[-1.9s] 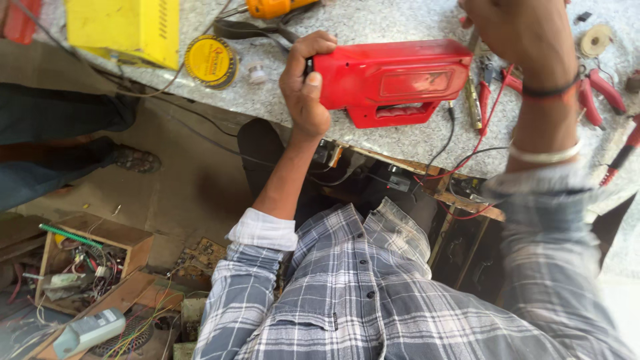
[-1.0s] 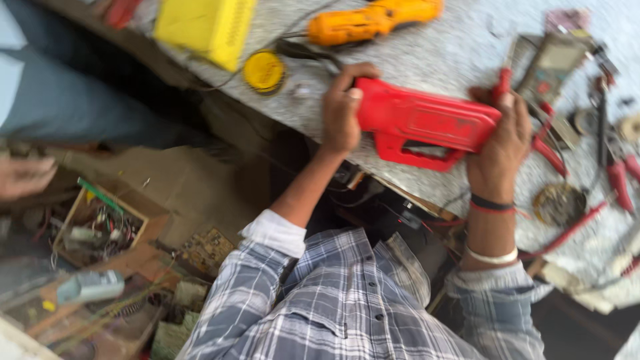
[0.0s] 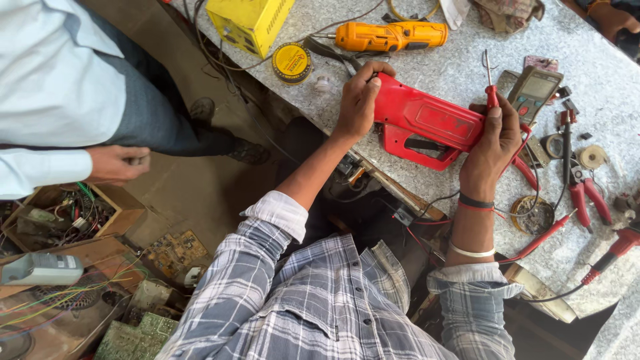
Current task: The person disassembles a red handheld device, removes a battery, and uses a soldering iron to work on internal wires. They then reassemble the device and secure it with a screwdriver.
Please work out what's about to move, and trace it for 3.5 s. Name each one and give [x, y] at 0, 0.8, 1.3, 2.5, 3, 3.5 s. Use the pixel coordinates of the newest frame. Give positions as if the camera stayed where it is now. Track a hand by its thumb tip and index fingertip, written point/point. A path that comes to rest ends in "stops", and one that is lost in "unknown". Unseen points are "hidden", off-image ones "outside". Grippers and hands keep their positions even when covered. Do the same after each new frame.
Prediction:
red handheld flashlight: [428, 118] [429, 117] [429, 116] [416, 120] [420, 120] [443, 139]
red-handled screwdriver: [492, 96] [489, 95] [491, 94] [483, 100] [485, 99] [511, 109]
left hand: [377, 79]/[392, 75] [377, 79]/[391, 75] [379, 78]/[391, 73] [369, 83]/[383, 79] [370, 83]/[384, 78] [409, 128]/[412, 99]
right hand: [499, 109]/[493, 95] [497, 107]/[491, 95] [498, 107]/[492, 95] [490, 110]/[485, 98] [492, 111]/[486, 98] [521, 120]/[513, 109]

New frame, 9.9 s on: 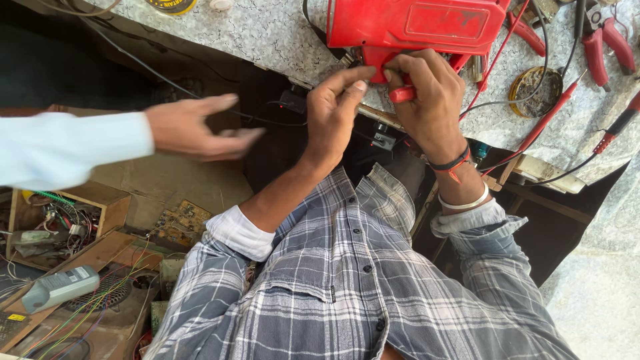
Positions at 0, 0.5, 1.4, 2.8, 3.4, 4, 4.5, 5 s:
red handheld flashlight: [415, 25] [415, 25] [415, 25] hidden [394, 26] [401, 35] [392, 32] [382, 29]
red-handled screwdriver: [402, 93] [406, 92] [426, 177] [473, 78] [497, 67] [513, 64] [471, 54] [426, 43]
left hand: [363, 84]/[375, 73] [357, 89]/[365, 74] [357, 145]/[358, 128] unknown
right hand: [389, 72]/[397, 66] [391, 74]/[396, 62] [405, 172]/[397, 164] [472, 74]/[475, 75] [480, 55]/[490, 45] [484, 42]/[495, 60] unknown

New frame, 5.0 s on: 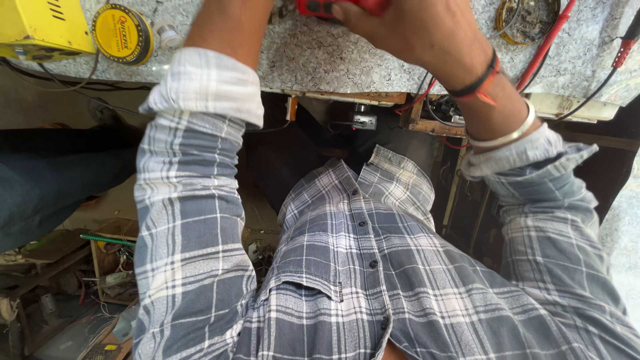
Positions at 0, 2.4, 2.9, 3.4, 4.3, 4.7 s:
red handheld flashlight: [325, 6] outside outside outside outside outside
left hand: [362, 39]/[357, 25] [341, 1]/[304, 9] unknown
right hand: [356, 16]/[377, 6] [338, 66]/[324, 18] [340, 58]/[309, 22] [339, 68]/[292, 39] [338, 59]/[318, 16] [328, 74]/[298, 44]

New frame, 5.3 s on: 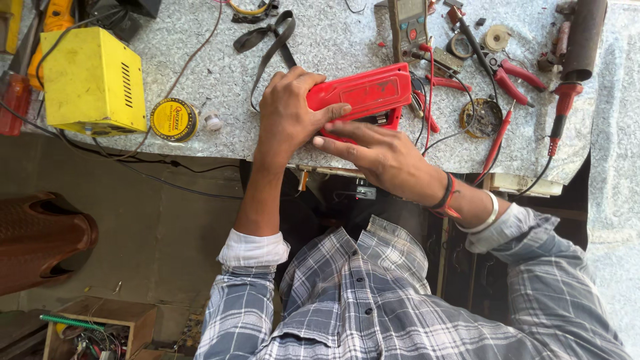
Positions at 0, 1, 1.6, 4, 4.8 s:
red-handled screwdriver: [335, 131] hidden hidden [428, 133] [417, 154]
right hand: [352, 160]/[329, 144] [351, 157]/[332, 128] [346, 156]/[324, 128] [403, 122]/[407, 115] [396, 145]/[398, 139]

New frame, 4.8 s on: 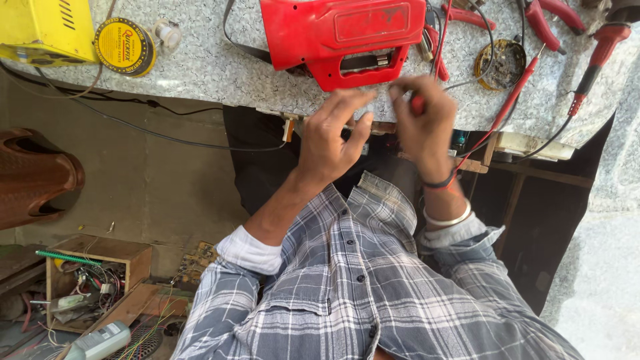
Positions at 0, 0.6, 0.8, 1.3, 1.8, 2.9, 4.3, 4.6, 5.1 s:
red handheld flashlight: [345, 32] [344, 33] [344, 33] [343, 30] [341, 31] [340, 31] [353, 23] [354, 16] [354, 0]
red-handled screwdriver: [417, 103] [426, 76] [503, 60] [450, 66] [441, 75] [421, 76] [433, 64] [437, 57] [438, 42]
left hand: [366, 111]/[369, 93] [375, 82]/[373, 67] [388, 83]/[373, 70] [401, 78]/[383, 65] [401, 80]/[381, 68] [399, 83]/[382, 67] [401, 77]/[386, 63] [405, 72]/[388, 60] [398, 59]/[397, 28]
right hand: [394, 91]/[397, 85] [410, 62]/[415, 56] [478, 47]/[479, 48] [436, 65]/[469, 48] [420, 71]/[450, 45] [403, 74]/[425, 33] [411, 67]/[444, 16] [415, 64]/[446, 9] [422, 46]/outside

